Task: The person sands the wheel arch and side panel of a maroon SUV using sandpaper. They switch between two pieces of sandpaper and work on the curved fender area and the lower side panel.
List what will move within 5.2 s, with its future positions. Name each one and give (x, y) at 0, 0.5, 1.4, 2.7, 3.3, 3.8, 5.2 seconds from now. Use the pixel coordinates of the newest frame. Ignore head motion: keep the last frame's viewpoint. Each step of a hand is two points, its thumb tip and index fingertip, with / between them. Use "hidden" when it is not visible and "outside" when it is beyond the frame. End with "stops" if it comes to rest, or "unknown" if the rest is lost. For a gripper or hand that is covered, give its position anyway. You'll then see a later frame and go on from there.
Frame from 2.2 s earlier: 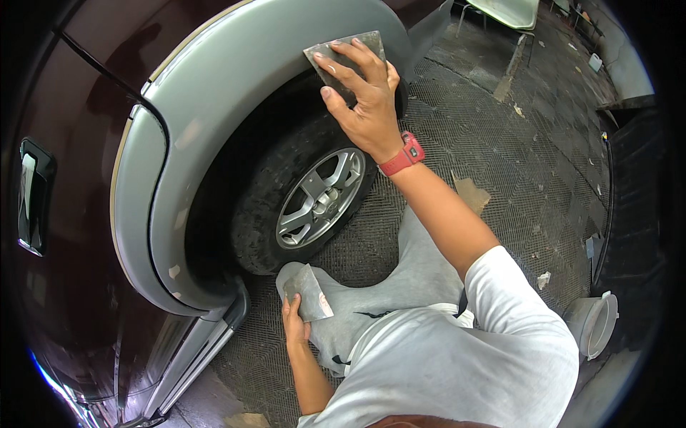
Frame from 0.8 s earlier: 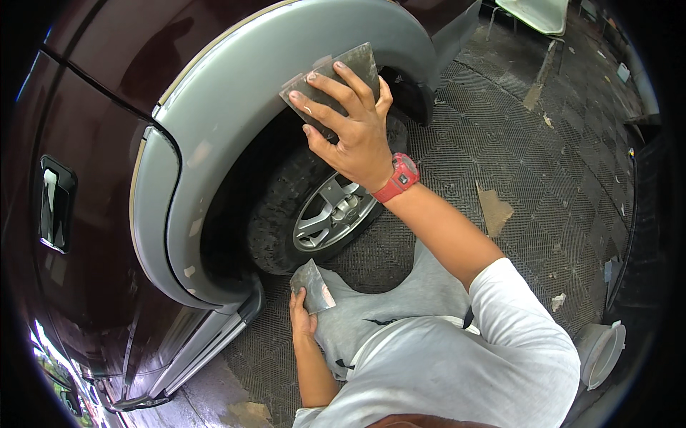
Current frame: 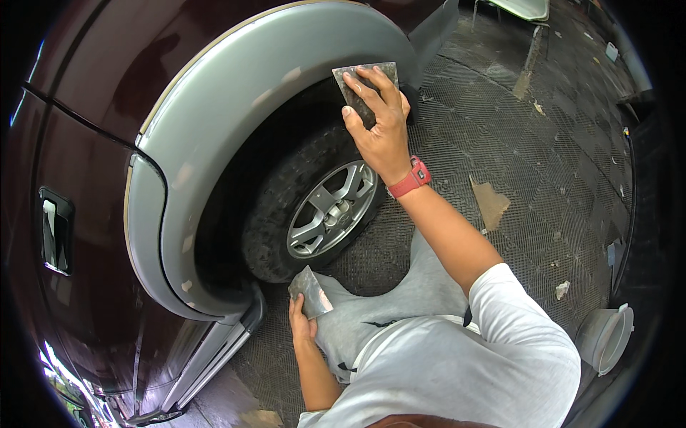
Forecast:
metal putty spreader (darker blade): (367, 88) (274, 127) (277, 119) (359, 230) (310, 177) (258, 142) (260, 153)
metal putty spreader with pink filler: (311, 292) (310, 291) (310, 292) (293, 260) (293, 293) (312, 294) (311, 292)
left hand: (300, 294)/(301, 285) (300, 294)/(301, 285) (301, 294)/(302, 284) (277, 267)/(274, 255) (281, 297)/(279, 286) (304, 295)/(305, 285) (303, 295)/(304, 285)
right hand: (345, 115)/(343, 84) (264, 181)/(238, 162) (265, 168)/(241, 148) (365, 265)/(344, 254) (308, 219)/(284, 201) (252, 185)/(226, 175) (258, 197)/(230, 182)

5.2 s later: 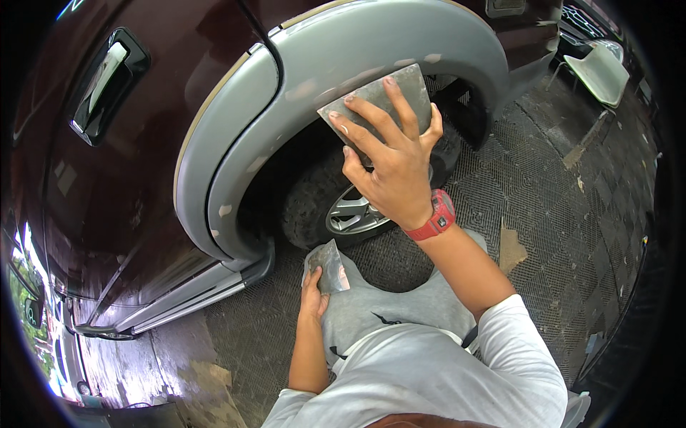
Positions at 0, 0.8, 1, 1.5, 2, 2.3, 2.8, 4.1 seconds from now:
metal putty spreader (darker blade): (377, 109) (460, 116) (477, 122) (443, 118) (419, 108) (480, 101) (479, 90) (426, 211)
metal putty spreader with pink filler: (327, 267) (325, 268) (326, 267) (323, 267) (325, 266) (325, 266) (325, 266) (336, 256)
right hand: (354, 149)/(336, 122) (437, 133)/(446, 106) (464, 130)/(475, 109) (448, 126)/(488, 97) (418, 124)/(456, 66) (462, 116)/(467, 94) (454, 102)/(459, 80) (436, 222)/(423, 199)

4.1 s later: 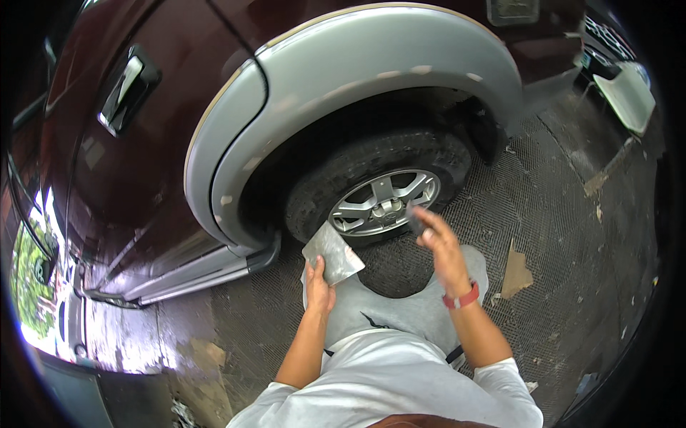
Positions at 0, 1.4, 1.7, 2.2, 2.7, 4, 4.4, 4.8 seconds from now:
metal putty spreader (darker blade): (416, 223) (303, 192) (267, 185) (259, 177) (281, 168) (370, 218) (400, 243) (414, 245)
metal putty spreader with pink filler: (333, 255) (384, 263) (387, 265) (387, 266) (385, 263) (267, 206) (121, 119) (117, 107)
left hand: (319, 257)/(318, 247) (373, 256)/(381, 245) (376, 254)/(383, 245) (378, 255)/(386, 247) (375, 256)/(381, 247) (251, 217)/(242, 189) (99, 138)/(118, 106) (102, 127)/(116, 105)
right hand: (424, 234)/(416, 210) (319, 222)/(301, 184) (269, 219)/(242, 202) (265, 216)/(239, 196) (282, 210)/(257, 186) (362, 268)/(338, 243) (401, 268)/(390, 234) (413, 268)/(403, 231)

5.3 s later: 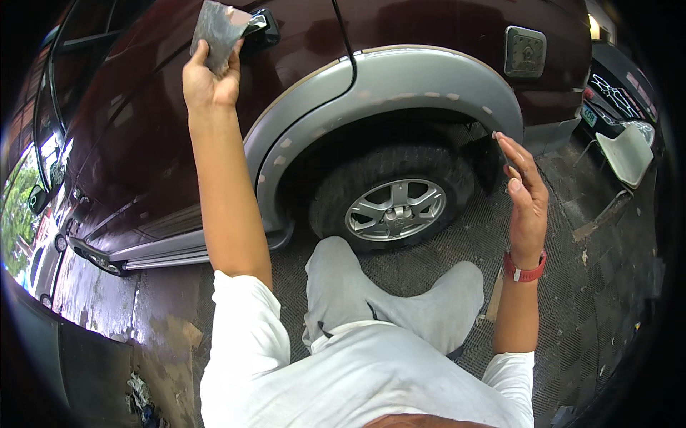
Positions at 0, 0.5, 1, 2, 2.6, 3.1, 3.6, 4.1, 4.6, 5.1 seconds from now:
metal putty spreader (darker blade): (502, 155) (451, 175) (401, 133) (369, 139) (355, 146) (366, 143) (413, 150) (360, 159) (392, 135) (431, 114)
metal putty spreader with pink filler: (219, 34) (206, 19) (173, 53) (146, 73) (157, 64) (165, 63) (175, 63) (177, 62) (179, 67) (176, 68)
maroon SUV rear door: (252, 96) (234, 110) (222, 114) (207, 128) (213, 127) (214, 127) (220, 118) (225, 115) stops
left hand: (199, 42)/(213, 33) (192, 32)/(207, 27) (156, 65)/(176, 41) (134, 83)/(153, 56) (143, 78)/(162, 51) (150, 75)/(167, 47) (153, 73)/(177, 49) (153, 74)/(180, 50) (153, 77)/(181, 52) (158, 79)/(176, 51)
right hand: (511, 181)/(501, 143) (451, 199)/(446, 167) (388, 176)/(378, 143) (357, 178)/(350, 144) (324, 175)/(333, 146) (332, 164)/(337, 144) (378, 173)/(384, 145) (328, 186)/(323, 160) (357, 159)/(358, 126) (465, 138)/(440, 99)

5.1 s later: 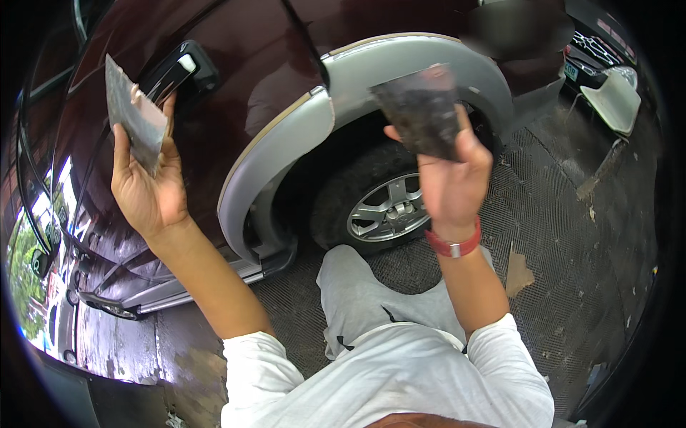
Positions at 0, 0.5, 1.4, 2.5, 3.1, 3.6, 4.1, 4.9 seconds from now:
metal putty spreader (darker blade): (420, 111) (329, 157) (320, 204) (364, 152) (346, 176) (348, 164) (352, 174) hidden
metal putty spreader with pink filler: (135, 116) (128, 117) (124, 119) (127, 113) (128, 113) (129, 112) (126, 113) (84, 215)
maroon SUV rear door: (202, 150) (197, 155) (189, 162) (188, 159) (187, 160) (187, 161) (179, 160) (149, 187)
right hand: (462, 132)/(427, 92) (329, 207)/(324, 155) (323, 220)/(334, 110) (353, 173)/(329, 101) (331, 197)/(307, 138) (335, 185)/(320, 108) (338, 207)/(312, 144) (335, 172)/(331, 128)

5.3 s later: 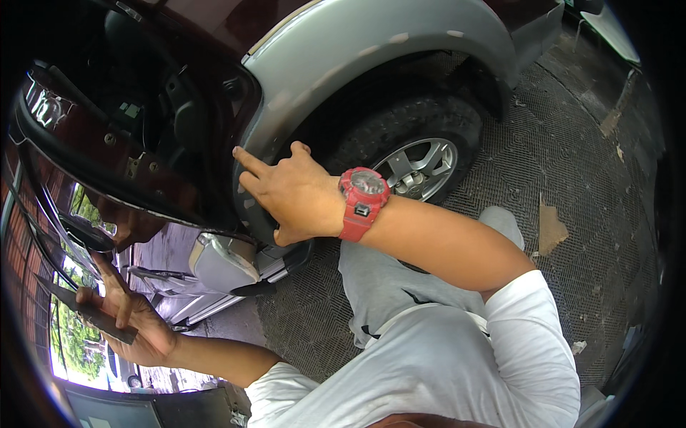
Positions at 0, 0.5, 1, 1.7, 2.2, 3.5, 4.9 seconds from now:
metal putty spreader (darker blade): hidden hidden (378, 191) (390, 254) (411, 241) hidden (382, 330)
metal putty spreader with pink filler: (91, 312) (96, 278) (116, 170) (359, 233) (365, 225) (426, 229) (373, 287)
maroon SUV rear door: (150, 251) (152, 222) (181, 176) (167, 203) stops
left hand: (94, 316)/(82, 297) (88, 278)/(80, 254) (101, 195)/(106, 166) (349, 239)/(346, 224) (352, 227)/(350, 214) (412, 256)/(401, 228) (331, 289)/(375, 279)
right hand: (291, 223)/(264, 180) (311, 180)/(296, 139) (389, 218)/(385, 175) (406, 272)/(382, 260) (416, 239)/(409, 207) (435, 218)/(437, 206) (376, 263)/(377, 254)

